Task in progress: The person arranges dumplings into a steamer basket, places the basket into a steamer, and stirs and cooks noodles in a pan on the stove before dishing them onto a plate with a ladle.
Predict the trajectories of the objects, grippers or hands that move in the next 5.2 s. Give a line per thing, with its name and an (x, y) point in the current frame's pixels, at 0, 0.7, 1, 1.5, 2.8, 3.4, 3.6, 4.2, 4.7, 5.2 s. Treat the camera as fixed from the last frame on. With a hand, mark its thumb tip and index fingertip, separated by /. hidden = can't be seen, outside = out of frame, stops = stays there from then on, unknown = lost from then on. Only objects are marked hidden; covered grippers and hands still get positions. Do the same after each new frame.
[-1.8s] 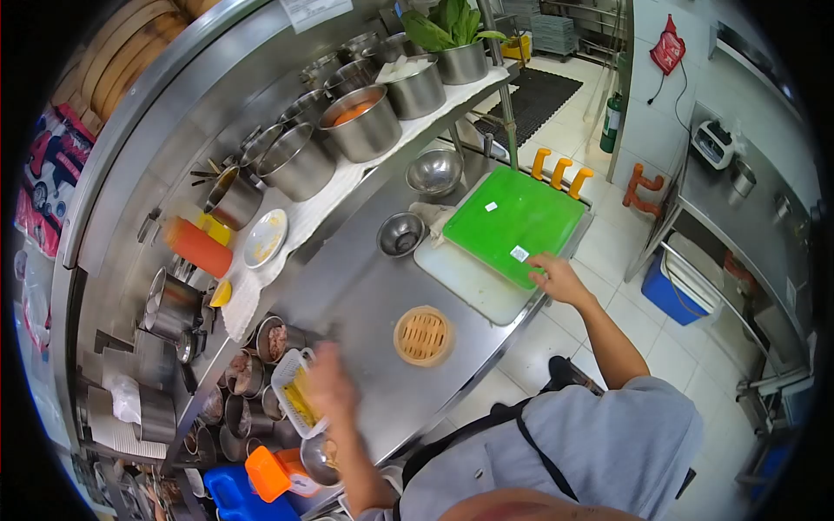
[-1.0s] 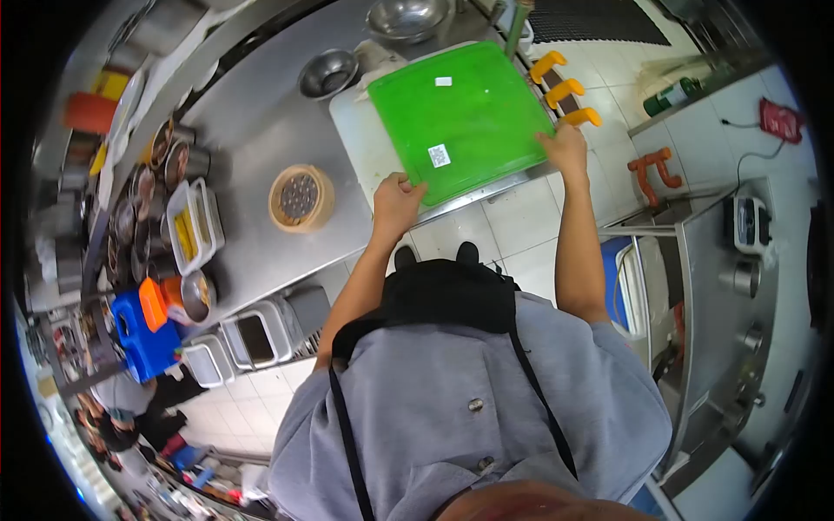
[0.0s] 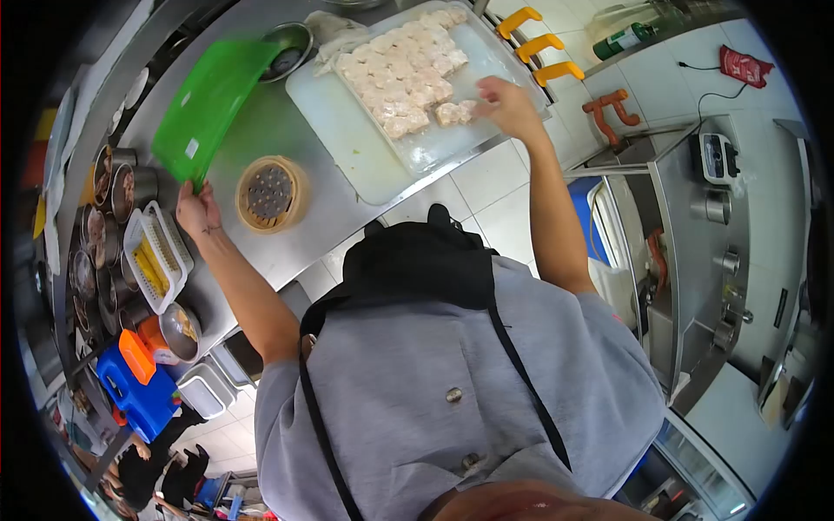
green plastic lid: (208, 107) (211, 142) stops
pork dumpling: (446, 115) (368, 169) (324, 195) (292, 209) (247, 195) stops
pork dumpling: (467, 111) (396, 155) (348, 181) (314, 193) (264, 174) stops
left hand: (189, 180)/(194, 173) (371, 187)/(361, 149) (325, 203)/(309, 183) (289, 219)/(273, 204) (247, 200)/(223, 189) (281, 178)/(261, 163) (309, 163)/(290, 143) (343, 157)/(324, 144) (405, 110)/(375, 84) (436, 114)/(401, 74)
right hand: (480, 107)/(477, 89) (381, 179)/(372, 153) (334, 206)/(328, 180) (300, 221)/(291, 196) (265, 172)/(239, 171) (392, 87)/(390, 80) (389, 84)/(385, 80) (490, 146)/(485, 144) (470, 69)/(477, 68) (424, 47)/(434, 52)

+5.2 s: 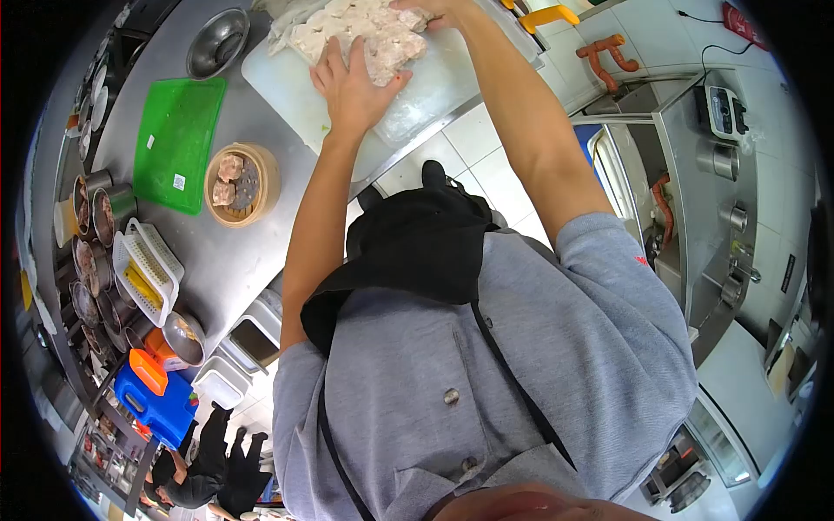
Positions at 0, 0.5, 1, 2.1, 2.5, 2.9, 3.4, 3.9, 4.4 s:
pork dumpling: hidden hidden hidden hidden hidden (490, 20) (496, 19) (502, 18) (508, 17)
pork dumpling: hidden hidden hidden hidden hidden (515, 27) (518, 21) (522, 14) (526, 8)
strip of frozen dumplings: hidden hidden hidden (446, 21) (440, 16) outside outside stops
left hand: (408, 75)/(361, 37) (404, 73)/(364, 38) (404, 75)/(364, 38) (470, 32)/(448, 12) (467, 26)/(445, 10) (463, 9)/outside outside/(468, 17) outside/(464, 11) (527, 28)/outside
right hand: (388, 2)/(401, 7) (390, 5)/(396, 9) (390, 4)/(402, 4) (488, 37)/(489, 30) (483, 32)/(490, 31) (498, 26)/(509, 20) outside/(481, 12) outside/(476, 15) outside

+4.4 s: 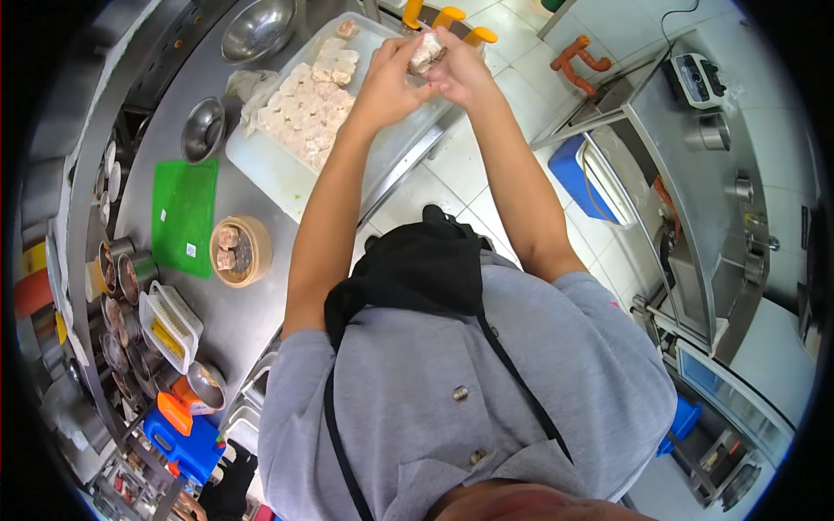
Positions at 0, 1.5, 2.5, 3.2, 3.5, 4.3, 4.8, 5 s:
green plastic lid: (184, 216) (184, 216) (184, 216) (173, 229) (163, 212) (346, 100) (234, 117) (227, 121)
pork dumpling: (420, 60) (233, 286) (238, 267) stops
pork dumpling: (431, 46) (232, 237) (238, 244) stops
left hand: (432, 66)/(416, 37) (237, 281)/(223, 283) (216, 271)/(206, 272) (177, 263)/(185, 270) (173, 278)/(183, 276) (321, 172)/(320, 186) (201, 218)/(207, 207) (201, 223)/(204, 213)
right hand: (437, 29)/(422, 31) (237, 255)/(219, 238) (208, 204)/(208, 199) (190, 181)/(199, 179) (175, 142)/(179, 133) (431, 56)/(440, 57) (345, 70)/(319, 56) (345, 80)/(314, 74)

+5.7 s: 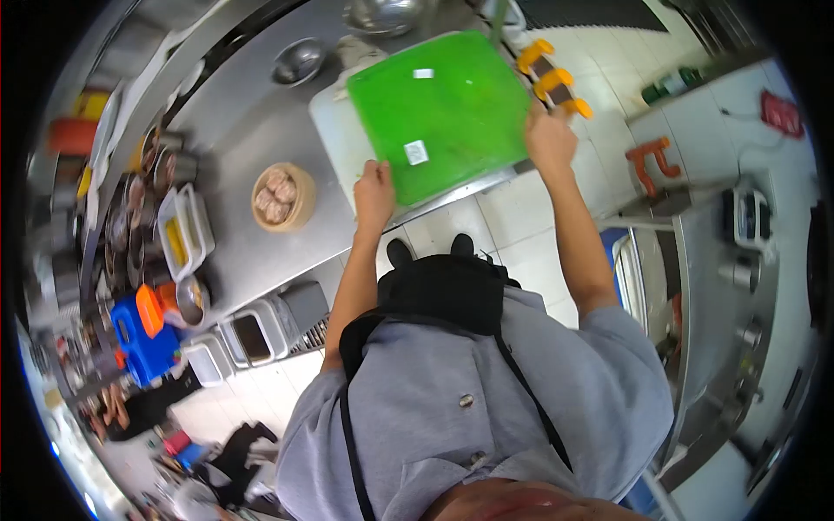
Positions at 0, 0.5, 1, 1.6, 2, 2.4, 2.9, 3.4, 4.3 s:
green plastic lid: (440, 117) (438, 113) (439, 115) (390, 131) (205, 118) (216, 113) stops
clear plastic dumpling container: (442, 116) (445, 118) (444, 121) (400, 139) (217, 127) (223, 119) stops
bamboo steamer basket: (283, 197) (283, 197) (283, 197) (283, 197) (283, 197) (283, 197) (283, 197) (283, 197) (286, 364)
pork dumpling: (265, 199) (265, 199) (265, 199) (265, 199) (265, 199) (265, 199) (265, 199) (265, 199) (274, 376)
pork dumpling: (276, 181) (276, 181) (276, 181) (276, 181) (276, 181) (276, 181) (276, 181) (276, 181) (268, 358)
pork dumpling: (276, 212) (276, 212) (276, 212) (276, 212) (276, 212) (276, 212) (276, 212) (276, 212) (292, 380)
pork dumpling: (285, 193) (285, 193) (285, 193) (285, 193) (285, 193) (285, 193) (285, 193) (285, 193) (285, 361)
off-white wiping cloth: (356, 59) (356, 59) (356, 59) (356, 59) (356, 60) (356, 62) (356, 64) (320, 86) (259, 177)
left hand: (389, 163)/(383, 172) (392, 170)/(387, 179) (396, 172)/(389, 182) (332, 190)/(338, 206) (171, 172)/(186, 169) (217, 229)/(226, 224) (260, 310)/(256, 297) (265, 255)/(262, 254) (287, 391)/(297, 394)
right hand: (536, 114)/(539, 111) (533, 106)/(536, 109) (529, 103)/(534, 107) (502, 126)/(498, 122) (235, 92)/(236, 74) (234, 92)/(238, 84) (348, 68)/(362, 55) (289, 59)/(293, 52) (237, 221)/(228, 209)

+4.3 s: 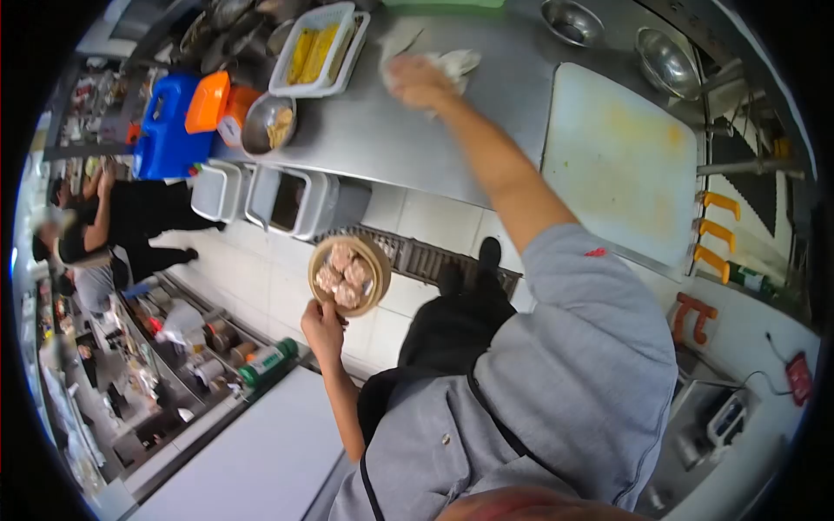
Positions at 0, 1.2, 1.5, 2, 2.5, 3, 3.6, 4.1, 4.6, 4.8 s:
bamboo steamer basket: (349, 272) (428, 312) (557, 327) (693, 287) (782, 224) (789, 187) hidden hidden hidden hidden
perforated metal steamer liner: hidden hidden hidden hidden (777, 222) (789, 188) hidden hidden hidden hidden
pork dumpling: (328, 277) (408, 310) (544, 327) (692, 287) (785, 215) (790, 181) hidden hidden hidden hidden
pork dumpling: (341, 257) (440, 302) (577, 320) (715, 276) (790, 221) (796, 185) hidden hidden hidden hidden
pork dumpling: (347, 294) (421, 333) (550, 352) (690, 315) (787, 237) (793, 194) hidden hidden hidden hidden
pork dumpling: (357, 272) (447, 323) (575, 340) (709, 299) (790, 237) (794, 196) hidden hidden hidden hidden
off-white wiping cloth: (434, 68) (557, 162) (678, 139) (666, 247) (733, 96) stops
left hand: (328, 300)/(335, 310) (394, 322)/(394, 330) (519, 343)/(517, 345) (670, 308)/(663, 303) (780, 219)/(775, 220) (788, 182)/(784, 181) unknown
right hand: (395, 89)/(392, 70) (573, 221)/(571, 212) (702, 201)/(701, 196) (699, 297)/(697, 290) (797, 220)/(797, 215) (794, 201)/(795, 183) unknown

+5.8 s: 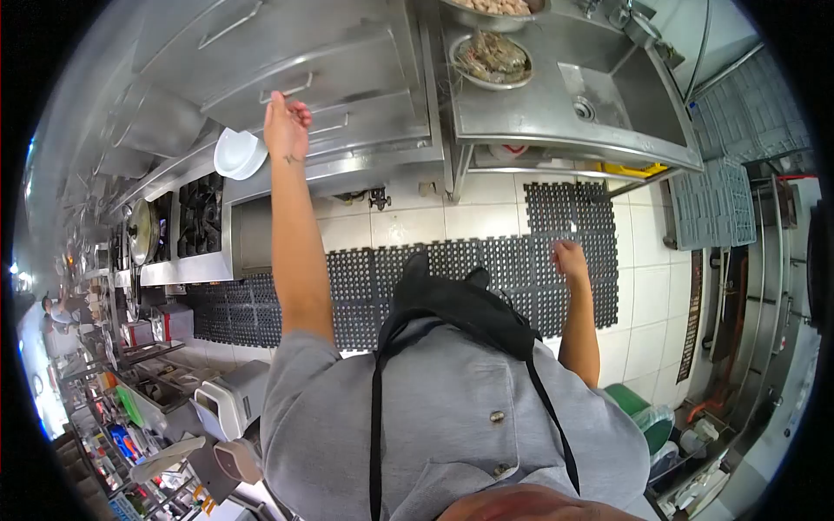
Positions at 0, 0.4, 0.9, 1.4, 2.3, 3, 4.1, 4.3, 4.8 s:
steel steamer cabinet door: (293, 89) (266, 135) (266, 135) (266, 135) hidden hidden hidden hidden hidden
left hand: (271, 96)/(288, 95) (374, 194)/(377, 204) (367, 201)/(367, 205) (364, 208)/(364, 208) (638, 80)/(638, 78) (616, 26)/(606, 16) (608, 109)/(609, 106) (581, 250)/(575, 248) (473, 298)/(467, 303)
right hand: (554, 245)/(552, 251) (540, 330)/(540, 330) (495, 391)/(493, 390) (490, 365)/(490, 364) (615, 297)/(611, 297) (698, 115)/(696, 112) (590, 5)/(586, 3) (596, 15)/(599, 18) (524, 194)/(521, 192)

